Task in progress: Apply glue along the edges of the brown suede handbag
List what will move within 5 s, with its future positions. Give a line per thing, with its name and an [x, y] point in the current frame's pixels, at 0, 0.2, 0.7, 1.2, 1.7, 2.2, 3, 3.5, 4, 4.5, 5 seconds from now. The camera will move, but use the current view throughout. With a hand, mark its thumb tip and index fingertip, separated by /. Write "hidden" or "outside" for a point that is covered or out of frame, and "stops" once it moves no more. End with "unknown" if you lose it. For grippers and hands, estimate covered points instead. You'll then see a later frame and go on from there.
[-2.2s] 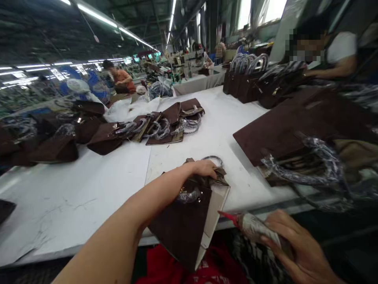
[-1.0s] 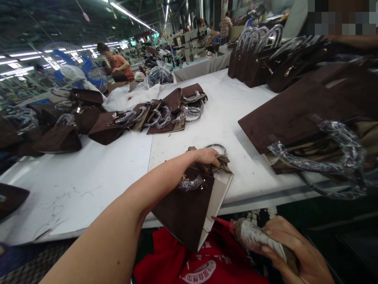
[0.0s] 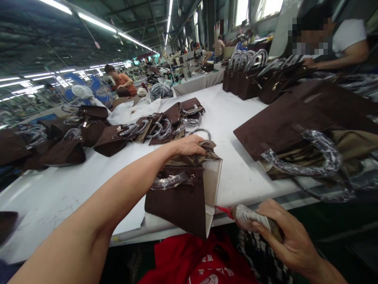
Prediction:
brown suede handbag: [184, 191] [187, 173] [187, 182] [186, 186] [186, 188] [185, 191] [183, 191] [183, 192] [183, 193] [181, 194] [180, 197]
glue bottle with red nozzle: [253, 220] [248, 199] [247, 197] [243, 190] [243, 190] [243, 187] [242, 189] [240, 195] [242, 204] [241, 199] [242, 212]
left hand: [203, 153]/[207, 153] [204, 141]/[208, 139] [190, 154]/[193, 150] [188, 159]/[190, 155] [188, 164]/[189, 159] [186, 166]/[189, 162] [184, 168]/[188, 163] [184, 169]/[188, 165] [184, 171]/[188, 166] [182, 173]/[187, 167] [181, 176]/[187, 168]
right hand: [256, 219]/[255, 216] [252, 198]/[253, 196] [250, 193]/[251, 192] [245, 188]/[247, 189] [243, 182]/[248, 185] [244, 181]/[249, 184] [245, 185]/[249, 187] [243, 188]/[247, 190] [243, 194]/[247, 198] [244, 197]/[246, 198] [245, 205]/[246, 207]

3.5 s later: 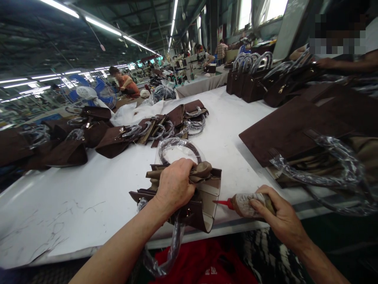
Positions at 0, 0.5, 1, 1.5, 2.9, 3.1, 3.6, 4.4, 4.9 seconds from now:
brown suede handbag: [187, 200] [187, 202] [186, 203] [184, 206] [178, 218] [180, 219] [182, 223] stops
glue bottle with red nozzle: [249, 205] [252, 215] [251, 210] [252, 224] [252, 230] [256, 232] [255, 227] [259, 225] [258, 229]
left hand: [189, 175]/[193, 170] [188, 177]/[193, 172] [186, 179]/[192, 173] [185, 182]/[192, 174] [180, 193]/[184, 191] [181, 199]/[188, 194] [178, 207]/[183, 209] [177, 210]/[185, 207] [176, 211]/[185, 204]
right hand: [253, 197]/[256, 200] [253, 205]/[257, 208] [254, 208]/[256, 209] [255, 217]/[256, 219] [256, 229]/[255, 226] [259, 224]/[259, 224] [258, 220]/[260, 223] [259, 218]/[261, 218] [261, 220]/[263, 223]

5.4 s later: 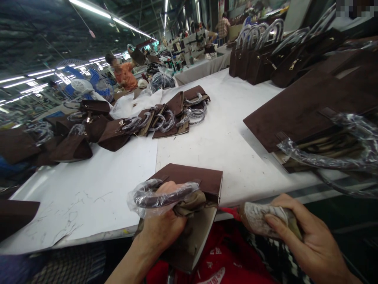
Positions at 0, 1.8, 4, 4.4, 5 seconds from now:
brown suede handbag: [184, 213] [182, 214] [183, 215] [172, 194] [176, 169]
glue bottle with red nozzle: [267, 221] [268, 255] hidden [253, 228] [301, 145]
left hand: [180, 199]/[189, 194] [181, 198]/[189, 199] [182, 198]/[191, 195] [163, 174]/[158, 170] [180, 190]/[173, 192]
right hand: [267, 210]/[270, 213] [267, 235]/[267, 233] unknown

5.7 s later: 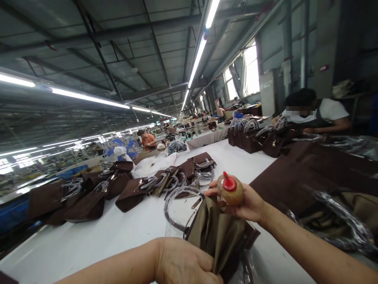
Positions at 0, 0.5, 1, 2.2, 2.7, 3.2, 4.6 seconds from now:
brown suede handbag: [220, 239] [203, 221] [209, 263] [187, 243] [190, 262] [190, 270] [189, 244]
glue bottle with red nozzle: [230, 192] [206, 186] [200, 190] [201, 210] [193, 219] [191, 223] [206, 201]
left hand: outside [189, 232]/[197, 236] [215, 230]/[193, 193] [206, 274]/[205, 273] [195, 276]/[198, 269] [193, 278]/[200, 273] [190, 275]/[195, 258]
right hand: [220, 179]/[211, 186] [209, 172]/[197, 181] [205, 181]/[198, 184] [202, 195]/[201, 194] [196, 204]/[198, 205] [195, 204]/[197, 208] [210, 187]/[207, 190]

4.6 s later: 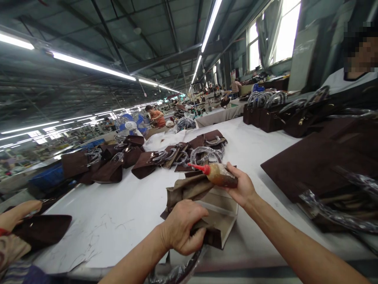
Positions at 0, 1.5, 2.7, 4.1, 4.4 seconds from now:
brown suede handbag: [202, 210] [194, 212] [211, 240] [209, 244] [209, 245]
glue bottle with red nozzle: [220, 175] [279, 234] [322, 266] [304, 242] [304, 243]
left hand: [203, 233]/[208, 221] [194, 198]/[196, 179] [231, 204]/[230, 199] [223, 202]/[226, 203] [224, 202]/[227, 204]
right hand: [224, 162]/[222, 165] [279, 219]/[282, 221] [330, 255]/[334, 256] [308, 236]/[311, 238] [307, 239]/[310, 240]

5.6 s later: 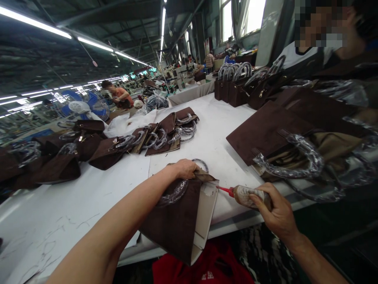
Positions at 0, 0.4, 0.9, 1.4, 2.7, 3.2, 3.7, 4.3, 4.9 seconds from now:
brown suede handbag: [180, 215] [181, 217] [181, 216] [181, 216] [183, 213] [183, 212] [183, 213] [182, 211] [182, 174]
glue bottle with red nozzle: [249, 196] [252, 199] [253, 199] [251, 209] [247, 237] [249, 228] [247, 248] [242, 248] [242, 207]
left hand: [193, 176]/[197, 177] [193, 176]/[198, 177] [192, 176]/[197, 177] [193, 176]/[197, 176] [193, 177]/[198, 176] [193, 177]/[198, 176] [193, 177]/[198, 176] [192, 176]/[197, 175] [176, 154]/[181, 151]
right hand: [255, 194]/[257, 194] [254, 193]/[256, 193] [254, 194]/[256, 195] [253, 201]/[254, 202] [250, 226]/[249, 225] [252, 231]/[251, 227] [250, 242]/[248, 237] [246, 246]/[243, 242] [244, 203]/[245, 202]

